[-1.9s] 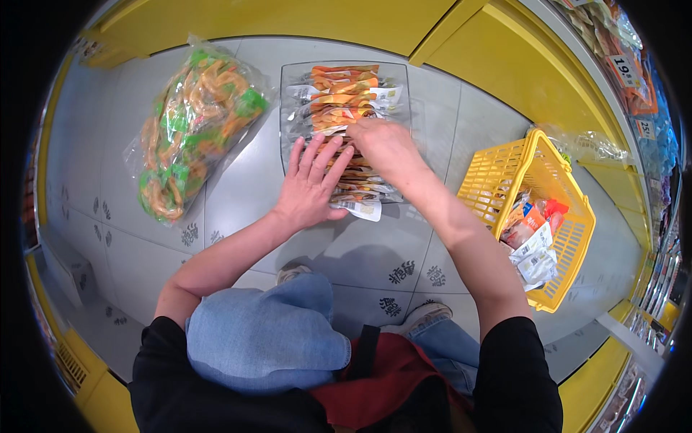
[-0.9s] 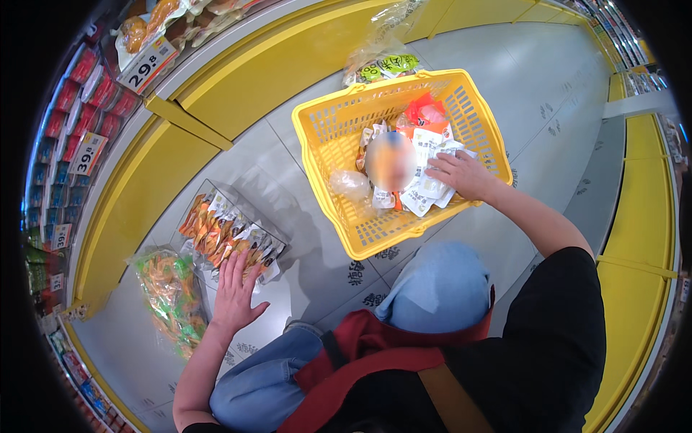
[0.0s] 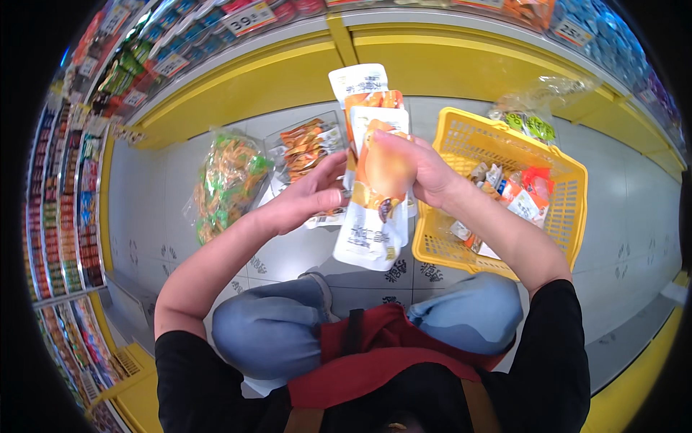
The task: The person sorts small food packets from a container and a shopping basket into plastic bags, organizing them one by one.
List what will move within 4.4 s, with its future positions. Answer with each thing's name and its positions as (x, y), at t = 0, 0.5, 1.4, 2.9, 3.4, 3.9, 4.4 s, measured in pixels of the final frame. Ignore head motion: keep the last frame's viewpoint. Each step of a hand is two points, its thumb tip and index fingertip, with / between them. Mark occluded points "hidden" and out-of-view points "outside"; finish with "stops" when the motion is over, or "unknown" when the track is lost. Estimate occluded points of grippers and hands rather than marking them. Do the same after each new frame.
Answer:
orange and white snack packet: (375, 186) (327, 220) (311, 218) (304, 181) hidden hidden hidden
orange and white snack packet: hidden hidden (265, 215) (259, 211) (267, 208) (279, 232) (306, 169)
orange and white snack packet: hidden hidden hidden hidden hidden (282, 201) (265, 207)
left hand: (336, 191)/(354, 160) (328, 219)/(344, 204) (262, 219)/(278, 202) (252, 213)/(265, 196) (263, 211)/(271, 200) (277, 214)/(299, 218) (267, 210)/(282, 205)
right hand: (378, 134)/(363, 136) (331, 222)/(310, 191) (318, 192)/(325, 198) (307, 181)/(307, 175) (302, 186)/(298, 179) (304, 213)/(289, 208) (330, 165)/(328, 156)

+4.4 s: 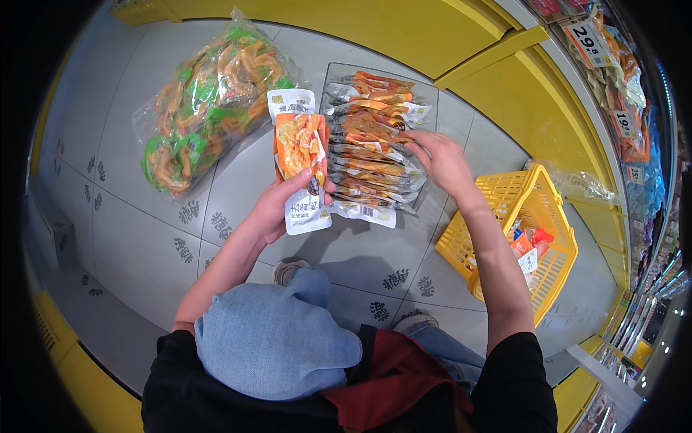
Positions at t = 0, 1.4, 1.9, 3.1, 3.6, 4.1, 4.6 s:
orange and white snack packet: (301, 160) (341, 126) (345, 127) (364, 236) (410, 132) (376, 115) hidden
orange and white snack packet: hidden hidden hidden (359, 169) (278, 113) (292, 120) (326, 135)
orange and white snack packet: hidden hidden hidden hidden (297, 182) (304, 191) (310, 204)
left hand: (308, 168)/(326, 168) (346, 155)/(344, 139) (345, 157)/(348, 145) (357, 213)/(364, 199) (299, 145)/(304, 142) (310, 156)/(312, 152) (325, 181)/(331, 172)
right hand: (410, 145)/(409, 133) (406, 154)/(403, 141) (400, 146)/(394, 136) (395, 217)/(392, 183) (442, 136)/(443, 129) (421, 120)/(419, 113) (389, 132)/(398, 121)

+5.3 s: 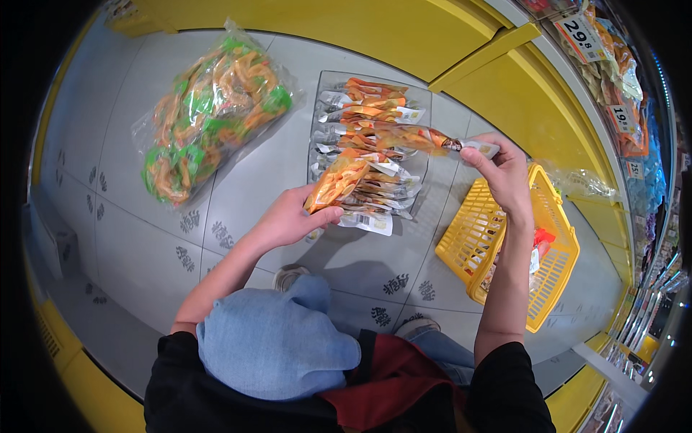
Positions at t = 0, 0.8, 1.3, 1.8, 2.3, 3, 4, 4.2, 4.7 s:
orange and white snack packet: (427, 140) (386, 135) (391, 133) (378, 132) hidden hidden hidden hidden hidden
orange and white snack packet: (337, 182) (334, 182) (328, 169) (325, 170) (358, 183) (367, 182) (363, 178) stops
left hand: (340, 211)/(336, 204) (337, 200)/(336, 196) (325, 184)/(332, 189) (323, 183)/(330, 190) (357, 192)/(356, 177) (364, 188)/(364, 174) (363, 189)/(360, 177) stops
right hand: (462, 152)/(464, 143) (427, 141)/(431, 136) (436, 135)/(437, 130) (410, 137)/(412, 131) (397, 134)/(401, 124) (389, 137)/(397, 126) (383, 149)/(389, 139) (392, 142)/(396, 135) (396, 138)/(399, 131)

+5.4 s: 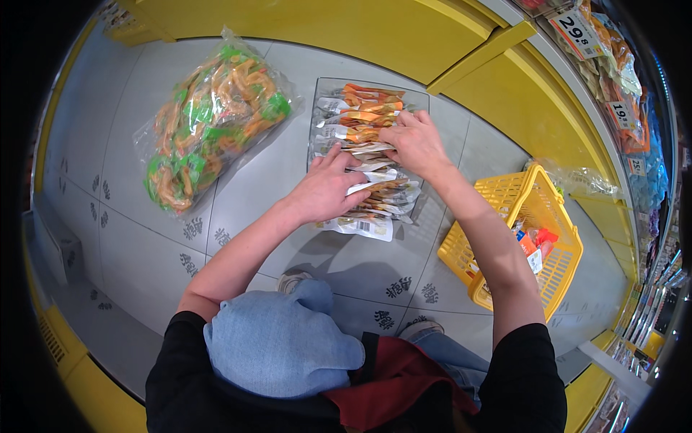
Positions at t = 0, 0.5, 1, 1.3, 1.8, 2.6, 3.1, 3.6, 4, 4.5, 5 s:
orange and white snack packet: (362, 184) (362, 184) (340, 153) (370, 205) (381, 215) (362, 182) hidden hidden hidden hidden hidden
left hand: (363, 195)/(361, 182) (363, 195)/(359, 181) (335, 148)/(344, 161) (360, 197)/(369, 206) (373, 253)/(371, 242) (354, 242)/(359, 204) (353, 224)/(365, 167) (351, 211)/(371, 160) (359, 228)/(384, 180) (359, 223)/(382, 177) (430, 254)/(414, 168)
right hand: (391, 148)/(388, 142) (388, 146)/(388, 140) (400, 153)/(406, 141) (385, 224)/(379, 210) (387, 239)/(397, 215) (387, 191)/(385, 186) (384, 225)/(386, 218) (419, 202)/(430, 196) (498, 225)/(503, 246) (507, 241)/(509, 245) (539, 234)/(540, 225)

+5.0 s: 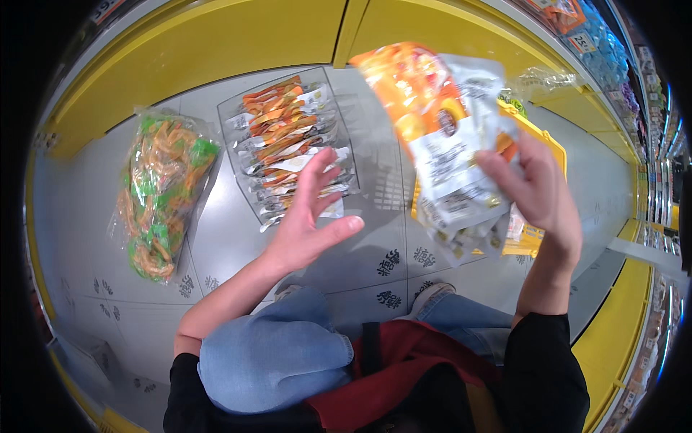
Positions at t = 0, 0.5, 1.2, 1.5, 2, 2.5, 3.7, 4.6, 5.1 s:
orange and white snack packet: (424, 121) (311, 212) (287, 118) (247, 138) (249, 160) (266, 151) hidden hidden hidden
orange and white snack packet: hidden hidden (233, 212) (218, 205) (209, 201) hidden (273, 203) (284, 183) hidden
orange and white snack packet: hidden (248, 172) (182, 196) (168, 196) (158, 197) hidden (228, 193) (195, 191) (261, 200)
orange and white snack packet: hidden hidden hidden hidden hidden hidden (203, 196) (173, 208) (227, 177)
left hand: (362, 229)/(323, 150) (285, 198)/(306, 172) (208, 209)/(228, 183) (194, 206)/(212, 179) (184, 202)/(198, 175) unknown
right hand: (481, 157)/(483, 146) (318, 236)/(335, 170) (312, 129)/(308, 105) (282, 130)/(264, 121) (265, 155)/(251, 146) (300, 138)/(289, 133) (306, 226)/(284, 191) (301, 186)/(294, 184) (285, 200)/(269, 155)

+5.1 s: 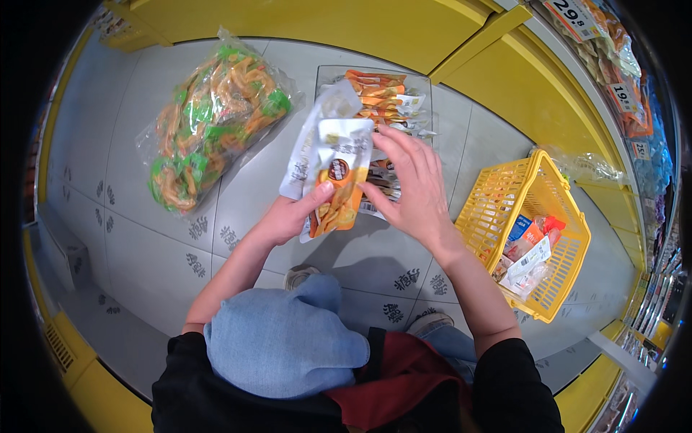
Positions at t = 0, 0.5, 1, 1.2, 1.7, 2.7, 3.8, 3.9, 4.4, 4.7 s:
orange and white snack packet: (339, 175) (358, 233) (377, 179) (369, 174) hidden hidden hidden hidden hidden hidden
orange and white snack packet: hidden (352, 198) (286, 153) (292, 157) (317, 173) (370, 172) (350, 168) (350, 169) (354, 169) hidden
orange and white snack packet: (309, 139) (348, 174) (262, 114) (269, 118) (296, 133) (276, 135) (294, 126) (301, 127) (322, 135) (338, 150)
left hand: (326, 181)/(333, 167) (344, 208)/(357, 208) (275, 142)/(313, 142) (280, 146)/(312, 143) (311, 167)/(333, 162) (280, 158)/(303, 143) (293, 157)/(315, 144) (297, 160)/(323, 157) (320, 170)/(338, 167) (330, 185)/(338, 192)
right hand: (366, 185)/(375, 138) (380, 235)/(376, 196) (427, 190)/(420, 181) (409, 193)/(399, 185) (385, 191)/(382, 177) (377, 181)/(376, 161) (378, 179)/(370, 173) (377, 181)/(369, 174) (380, 180)/(375, 172) (385, 179)/(390, 158)

